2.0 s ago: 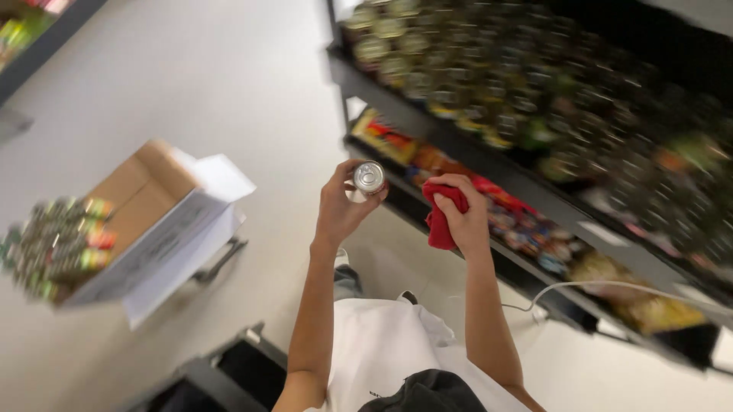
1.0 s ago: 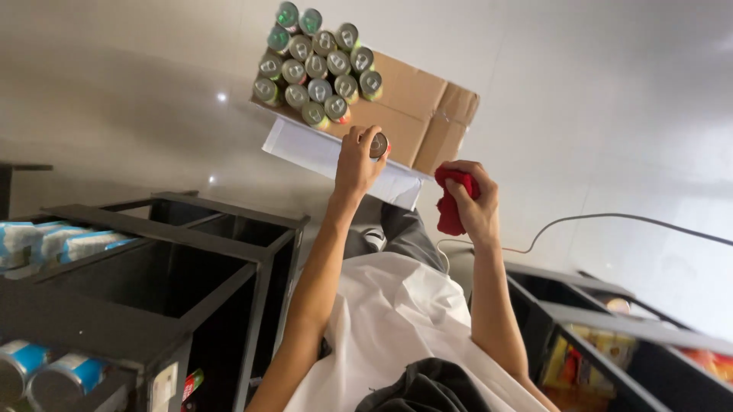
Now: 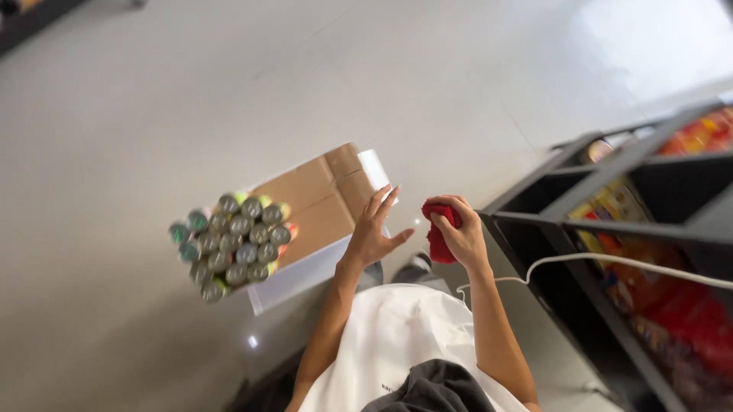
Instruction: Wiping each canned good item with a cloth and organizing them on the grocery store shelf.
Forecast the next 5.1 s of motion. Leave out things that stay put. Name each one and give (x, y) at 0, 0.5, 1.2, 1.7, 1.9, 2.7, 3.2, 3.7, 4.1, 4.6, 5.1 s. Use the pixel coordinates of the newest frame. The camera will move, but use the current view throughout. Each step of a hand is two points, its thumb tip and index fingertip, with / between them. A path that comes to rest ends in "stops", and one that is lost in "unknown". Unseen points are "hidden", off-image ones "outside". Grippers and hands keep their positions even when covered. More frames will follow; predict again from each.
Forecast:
red cloth: (441, 231) (662, 397) outside outside outside (506, 333) (343, 260) (316, 246) (374, 247) (580, 345) outside
small green-label can: hidden hidden outside outside outside (431, 329) (295, 283) (280, 250) (278, 243) stops
left hand: (415, 231)/(398, 187) (649, 374)/(687, 323) outside outside outside (445, 325)/(418, 307) (308, 276)/(280, 277) (296, 255)/(277, 248) (335, 238)/(314, 221) (580, 324)/(594, 292) outside
right hand: (436, 216)/(428, 203) (677, 384)/(686, 372) outside outside outside (497, 316)/(489, 307) (325, 253)/(315, 249) (303, 242)/(294, 237) (366, 235)/(359, 224) (587, 333)/(595, 317) outside

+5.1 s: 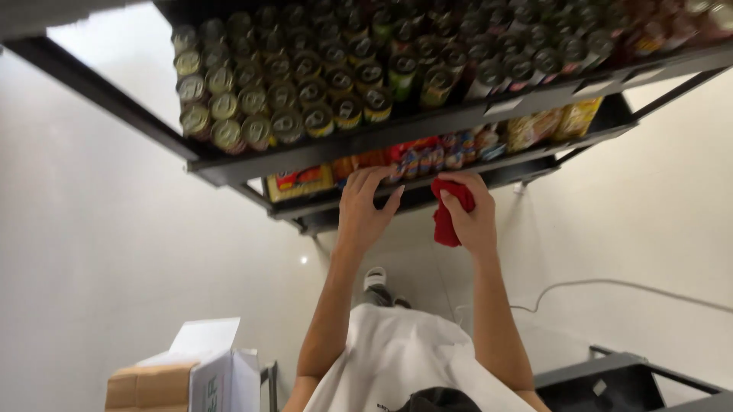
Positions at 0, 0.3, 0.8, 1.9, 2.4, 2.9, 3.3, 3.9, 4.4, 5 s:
red cloth: (449, 211) (474, 170) (469, 158) (109, 411) outside outside outside (288, 298) (462, 233) (519, 140)
small green-label can: (401, 78) (401, 78) (398, 65) outside outside outside stops
small pull-tab can: (436, 86) (436, 86) (436, 86) (436, 86) (436, 86) (436, 86) (436, 86) (436, 86) (436, 86) (422, 78)
left hand: (400, 191)/(391, 169) (410, 112)/(403, 94) (407, 82)/(390, 48) outside outside outside outside (234, 310)/(212, 281) (410, 188)/(397, 161) (433, 88)/(406, 55)
right hand: (445, 192)/(442, 179) (471, 146)/(470, 131) (461, 136)/(458, 121) outside outside outside outside (278, 282)/(273, 269) (458, 211)/(458, 196) (515, 116)/(513, 100)

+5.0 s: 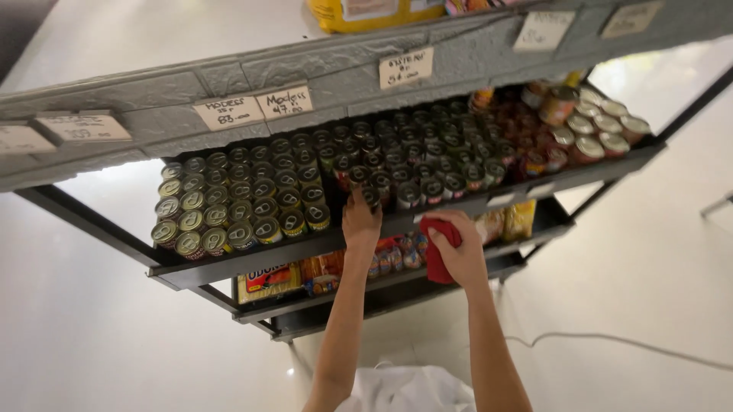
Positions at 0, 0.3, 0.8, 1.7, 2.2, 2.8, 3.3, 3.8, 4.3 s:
red cloth: (440, 248) (415, 252) (204, 384) outside outside outside (318, 388) (387, 288) (399, 242)
small pull-tab can: (369, 198) (349, 212) outside outside outside outside stops
left hand: (381, 205)/(357, 181) (359, 219)/(331, 199) outside outside outside outside (263, 385)/(248, 354) (339, 247)/(332, 225) (359, 198)/(357, 164)
right hand: (433, 230)/(430, 217) (404, 236)/(399, 226) (187, 381)/(171, 376) outside outside outside (312, 368)/(309, 352) (382, 268)/(379, 254) (392, 223)/(390, 209)

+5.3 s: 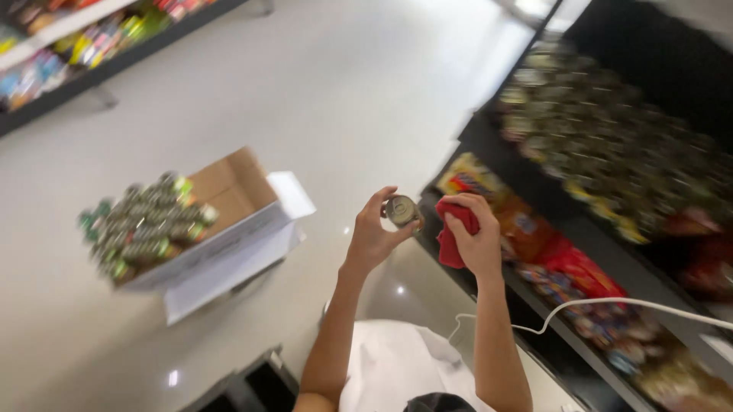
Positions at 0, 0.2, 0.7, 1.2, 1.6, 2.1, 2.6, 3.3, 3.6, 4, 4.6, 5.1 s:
red cloth: (454, 233) (356, 214) (234, 164) (202, 148) (214, 150) (326, 176) (498, 327) outside outside (566, 292) (296, 205) (199, 143)
small green-label can: (400, 209) (305, 203) (197, 181) (184, 192) stops
small red-label can: (711, 266) (711, 266) (711, 266) (711, 266) (711, 266) (711, 266) (711, 266) (694, 256) (686, 252) (535, 229) (256, 196) (179, 162)
left hand: (416, 223)/(394, 188) (326, 212)/(303, 188) (212, 183)/(188, 173) (201, 196)/(184, 183) (209, 177)/(186, 165) (315, 157)/(318, 137) (494, 278)/(511, 253) (696, 270)/(713, 234) (684, 266)/(692, 231) (549, 254)/(536, 207) (265, 202)/(242, 179) (182, 153)/(161, 143)
right hand: (449, 216)/(449, 201) (349, 200)/(346, 188) (225, 157)/(217, 152) (194, 144)/(187, 142) (208, 143)/(205, 138) (329, 165)/(332, 151) (510, 310)/(522, 299) outside outside (564, 273)/(569, 258) (287, 193)/(282, 181) (189, 135)/(182, 130)

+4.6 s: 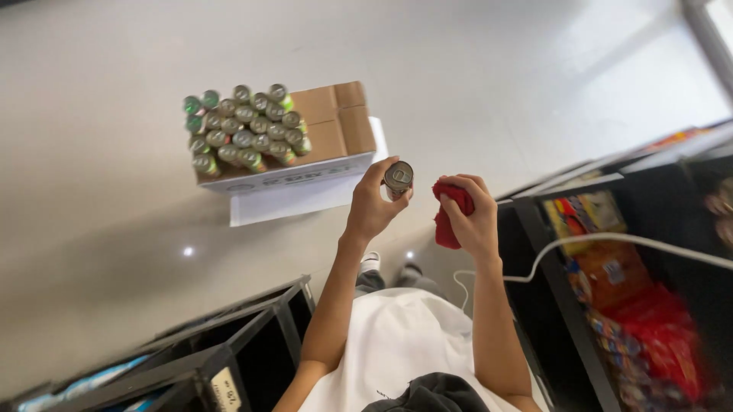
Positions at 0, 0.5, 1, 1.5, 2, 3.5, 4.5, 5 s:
red cloth: (450, 213) (353, 94) (324, 81) (350, 82) (307, 66) (333, 79) outside outside
small red-label can: (399, 177) (303, 80) (291, 92) stops
left hand: (411, 192)/(397, 158) (321, 92)/(304, 73) (306, 111)/(297, 92) (328, 71)/(309, 46) (271, 55)/(240, 30) (238, 31)/(269, 21) outside/(690, 399) outside
right hand: (445, 196)/(444, 181) (346, 81)/(339, 71) (317, 73)/(311, 67) (347, 70)/(347, 63) (299, 52)/(295, 43) (327, 66)/(323, 56) outside outside

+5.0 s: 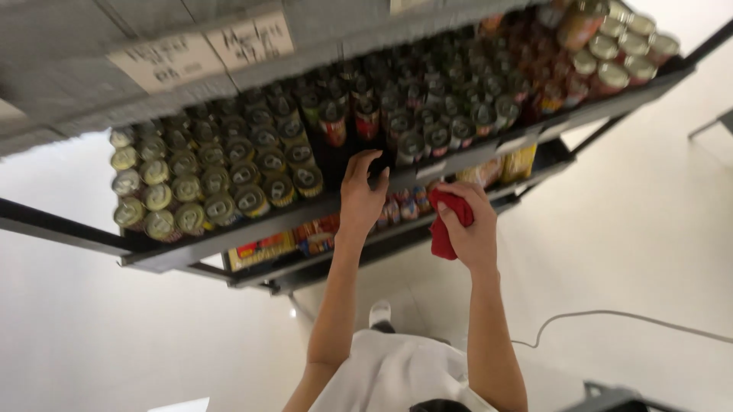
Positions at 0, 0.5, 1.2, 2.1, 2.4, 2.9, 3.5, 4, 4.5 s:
red cloth: (447, 223) (445, 161) (353, 249) outside outside outside outside outside (299, 346)
small red-label can: (366, 118) (352, 105) (293, 251) outside outside outside outside outside hidden
left hand: (385, 170)/(379, 153) (368, 129)/(355, 110) (319, 246)/(278, 234) outside outside outside outside outside (293, 348)/(293, 328)
right hand: (444, 206)/(441, 190) (436, 142)/(433, 124) (337, 240)/(327, 227) outside outside outside outside outside (286, 340)/(283, 319)

